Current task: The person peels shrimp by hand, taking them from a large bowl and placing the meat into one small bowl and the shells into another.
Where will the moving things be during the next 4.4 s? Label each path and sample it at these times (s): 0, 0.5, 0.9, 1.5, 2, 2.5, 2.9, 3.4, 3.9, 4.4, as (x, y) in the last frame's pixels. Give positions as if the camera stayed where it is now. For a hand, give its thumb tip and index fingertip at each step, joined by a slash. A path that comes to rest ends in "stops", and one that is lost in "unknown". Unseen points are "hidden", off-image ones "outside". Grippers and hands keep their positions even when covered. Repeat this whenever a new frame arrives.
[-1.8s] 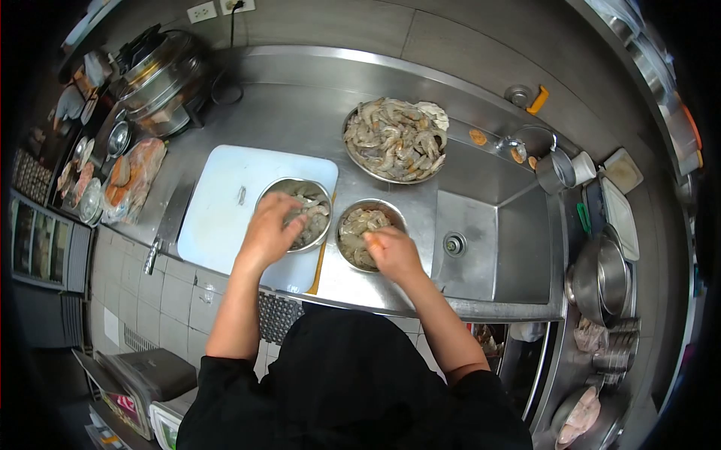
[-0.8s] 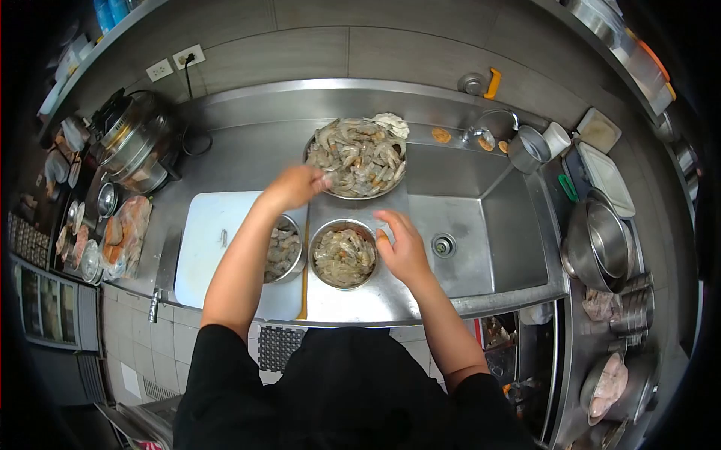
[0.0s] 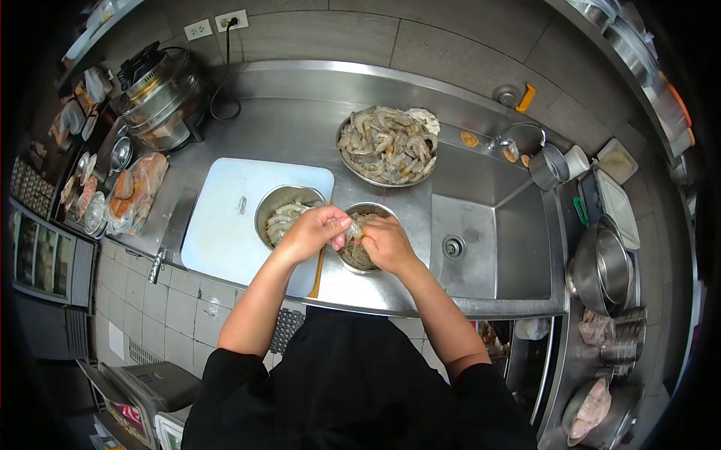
raw grey shrimp: (354, 229) (355, 226) (356, 228) (356, 227) (356, 232) (356, 236) (361, 240) (357, 229) (352, 222) (341, 222)
left hand: (346, 220)/(349, 227) (353, 228)/(358, 229) (350, 229)/(354, 223) (349, 226)/(354, 220) (352, 229)/(355, 228) (348, 232)/(353, 233) (353, 231)/(358, 236) (355, 233)/(362, 220) (345, 220)/(352, 216) (333, 218)/(342, 214)
right hand: (366, 239)/(359, 231) (358, 231)/(357, 214) (365, 234)/(359, 215) (368, 230)/(358, 210) (366, 233)/(357, 218) (360, 237)/(354, 227) (367, 235)/(360, 226) (376, 228)/(368, 223) (363, 226)/(359, 230) (378, 228)/(371, 232)

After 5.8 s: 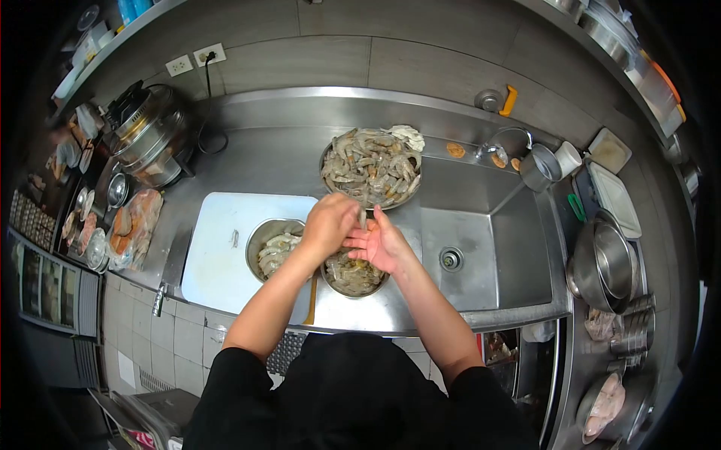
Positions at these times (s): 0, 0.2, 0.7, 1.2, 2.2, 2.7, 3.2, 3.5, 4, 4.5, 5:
raw grey shrimp: (363, 218) (370, 219) (344, 247) (340, 260) (341, 257) (333, 257) (330, 254) hidden hidden hidden hidden
raw grey shrimp: hidden hidden hidden hidden hidden hidden hidden hidden hidden (356, 212) (334, 251)
left hand: (353, 212)/(356, 207) (346, 239)/(349, 230) (349, 246)/(345, 245) (334, 253)/(337, 255) (336, 258)/(335, 248) (325, 258)/(332, 247) (318, 262)/(326, 247) (290, 238)/(286, 231) (360, 178)/(356, 174) (357, 203)/(349, 213) (339, 252)/(336, 251)
right hand: (371, 208)/(351, 221) (363, 217)/(352, 226) (352, 256)/(347, 244) (357, 266)/(352, 255) (355, 253)/(348, 247) (354, 257)/(351, 248) (354, 258)/(348, 261) (349, 272)/(349, 266) (386, 278)/(382, 272) (362, 231)/(367, 208) (348, 259)/(337, 257)

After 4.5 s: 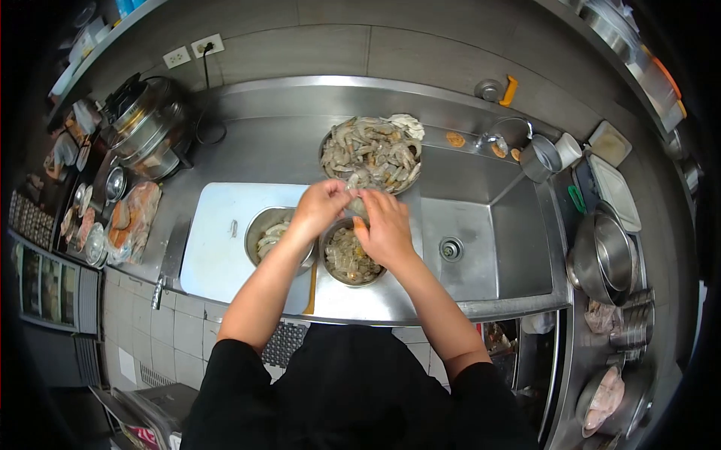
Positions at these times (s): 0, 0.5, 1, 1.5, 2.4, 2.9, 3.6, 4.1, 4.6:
raw grey shrimp: (356, 198) (334, 238) (333, 237) (336, 241) (332, 241) (320, 236) (334, 239) (303, 244) (319, 245)
left hand: (357, 189)/(349, 200) (339, 239)/(336, 238) (326, 236)/(327, 243) (334, 243)/(333, 243) (336, 244)/(332, 246) (322, 240)/(319, 240) (323, 237)/(332, 233) (291, 233)/(298, 237) (310, 244)/(322, 237)
right hand: (362, 218)/(368, 194) (348, 247)/(338, 245) (347, 241)/(343, 224) (340, 243)/(336, 229) (341, 242)/(339, 236) (352, 243)/(355, 232) (346, 243)/(348, 248) (365, 242)/(364, 245) (330, 252)/(330, 234)

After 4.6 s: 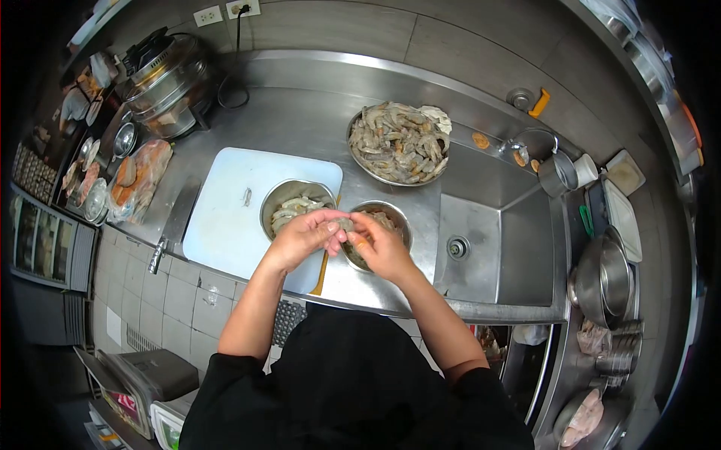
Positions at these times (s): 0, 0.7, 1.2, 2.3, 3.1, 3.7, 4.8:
raw grey shrimp: hidden hidden (395, 143) (356, 220) (355, 226) (352, 233) (348, 222)
left hand: (336, 223)/(347, 218) (386, 159)/(385, 151) (393, 150)/(389, 143) (350, 212)/(351, 222) (351, 229)/(353, 220) (353, 231)/(356, 230) (338, 227)/(345, 214)
right hand: (354, 234)/(356, 215) (350, 236)/(350, 219) (424, 241)/(423, 232) (380, 238)/(378, 232) (366, 228)/(360, 213) (361, 232)/(357, 219) (385, 230)/(373, 224)

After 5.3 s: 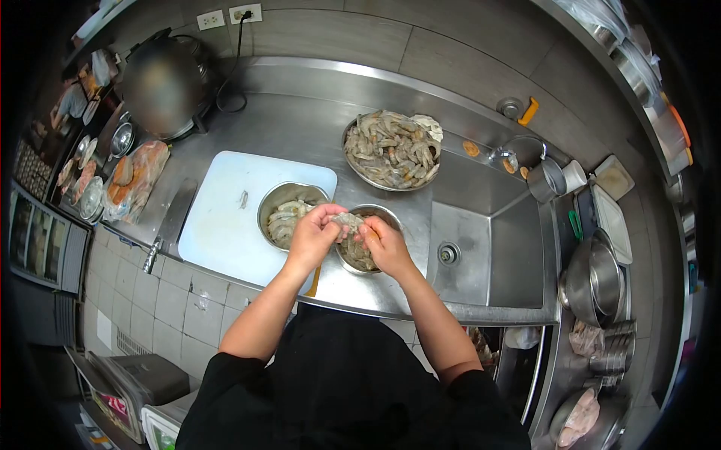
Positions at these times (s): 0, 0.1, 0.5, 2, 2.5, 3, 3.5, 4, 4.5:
raw grey shrimp: hidden hidden hidden (371, 204) (355, 218) (349, 225) (352, 226) (352, 232) (355, 234)
left hand: (337, 223)/(345, 212) (338, 223)/(346, 211) (338, 228)/(346, 215) (374, 214)/(371, 194) (355, 223)/(356, 207) (342, 222)/(349, 220) (348, 227)/(352, 226) (342, 225)/(348, 230) (347, 227)/(350, 230)
right hand: (363, 228)/(360, 234) (363, 228)/(360, 234) (369, 232)/(369, 234) (371, 214)/(376, 202) (365, 228)/(364, 217) (367, 228)/(360, 211) (361, 227)/(354, 212) (360, 228)/(350, 219) (363, 229)/(355, 220)

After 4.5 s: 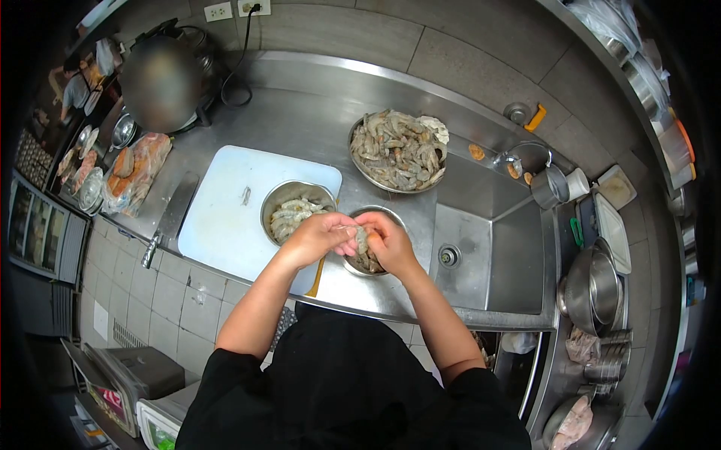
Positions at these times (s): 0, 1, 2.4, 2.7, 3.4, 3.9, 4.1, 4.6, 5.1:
raw grey shrimp: (360, 236) (355, 218) hidden hidden hidden hidden hidden hidden hidden
raw grey shrimp: hidden hidden hidden hidden (365, 207) (356, 221) (356, 230) (355, 227) (357, 233)
left hand: (353, 229)/(356, 231) (346, 218)/(354, 211) (306, 207)/(302, 199) (314, 218)/(310, 208) (369, 213)/(366, 198) (360, 225)/(356, 218) (354, 225)/(357, 225) (355, 230)/(360, 225) (351, 233)/(354, 227)
right hand: (368, 231)/(360, 222) (381, 214)/(383, 215) (402, 197)/(400, 192) (416, 178)/(424, 175) (371, 227)/(371, 212) (366, 232)/(367, 228) (369, 238)/(367, 232) (361, 231)/(360, 217) (368, 234)/(361, 218)

